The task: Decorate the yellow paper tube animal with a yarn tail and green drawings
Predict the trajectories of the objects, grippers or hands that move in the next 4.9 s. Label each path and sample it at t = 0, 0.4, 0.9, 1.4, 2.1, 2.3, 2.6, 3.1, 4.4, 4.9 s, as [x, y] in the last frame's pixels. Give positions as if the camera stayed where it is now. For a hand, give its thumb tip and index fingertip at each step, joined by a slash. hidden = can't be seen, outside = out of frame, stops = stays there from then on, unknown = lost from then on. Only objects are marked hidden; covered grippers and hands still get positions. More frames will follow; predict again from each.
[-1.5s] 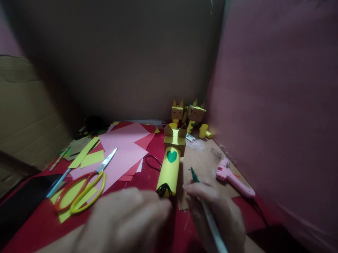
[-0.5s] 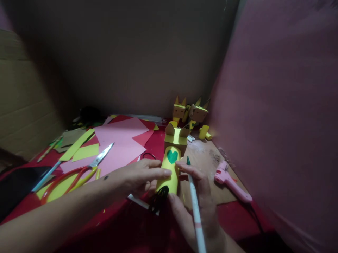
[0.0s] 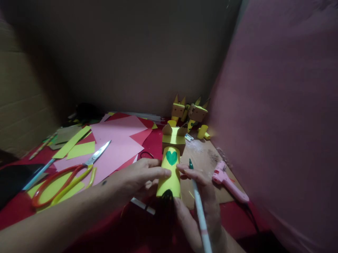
white marker with green tip: [200, 209] [232, 200] [225, 191] [217, 199] [224, 195] [222, 192] [220, 188] [220, 180] [215, 175] [217, 176]
right hand: [180, 197]/[185, 172] [195, 174]/[192, 164] [190, 173]/[188, 170] [186, 183]/[184, 179] [188, 179]/[186, 177] [187, 176]/[185, 177] [186, 175]/[184, 178] [188, 170]/[184, 171] [186, 169]/[185, 175] [187, 172]/[183, 179]

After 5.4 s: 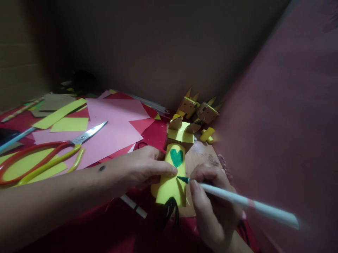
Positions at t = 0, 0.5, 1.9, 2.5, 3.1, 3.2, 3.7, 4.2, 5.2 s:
white marker with green tip: [237, 199] [236, 201] [238, 211] [239, 201] [236, 199] stops
left hand: [180, 176]/[166, 177] [180, 176]/[167, 177] [180, 179]/[166, 178] [182, 177]/[163, 180] [184, 178]/[165, 179] [184, 176]/[163, 177] [183, 171]/[164, 176] stops
right hand: [193, 181]/[192, 187] [192, 182]/[190, 189] [189, 189]/[189, 205] [194, 180]/[192, 191] [190, 180]/[188, 186] stops

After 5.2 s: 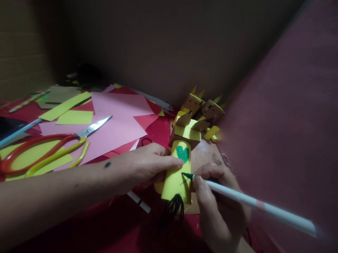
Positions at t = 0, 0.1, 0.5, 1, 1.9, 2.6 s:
white marker with green tip: [247, 201] [247, 201] [248, 201] [248, 201] [248, 202] [245, 208]

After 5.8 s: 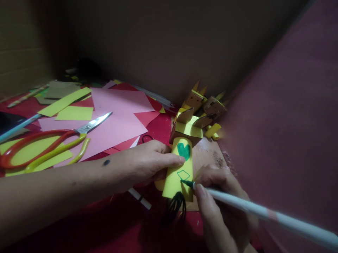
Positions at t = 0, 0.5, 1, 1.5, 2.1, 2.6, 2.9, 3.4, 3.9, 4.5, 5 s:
white marker with green tip: hidden [260, 212] [259, 209] [255, 208] [257, 208] [255, 207] [253, 206] [250, 204] [253, 206] [256, 207] [250, 205]

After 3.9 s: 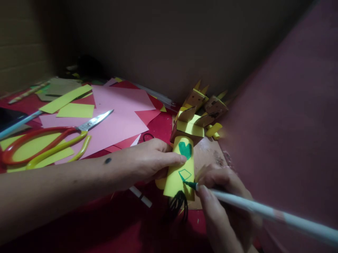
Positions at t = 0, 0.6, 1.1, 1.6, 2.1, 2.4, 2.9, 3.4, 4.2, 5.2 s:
white marker with green tip: [256, 206] [259, 207] [253, 205] [254, 197] [256, 194] [257, 195] [262, 196] [265, 195] [266, 194] [264, 198]

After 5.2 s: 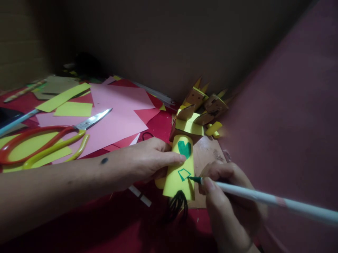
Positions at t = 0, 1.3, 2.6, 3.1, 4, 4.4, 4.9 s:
white marker with green tip: [265, 197] [265, 197] [264, 198] [262, 202] [263, 204] [263, 203] [265, 202]

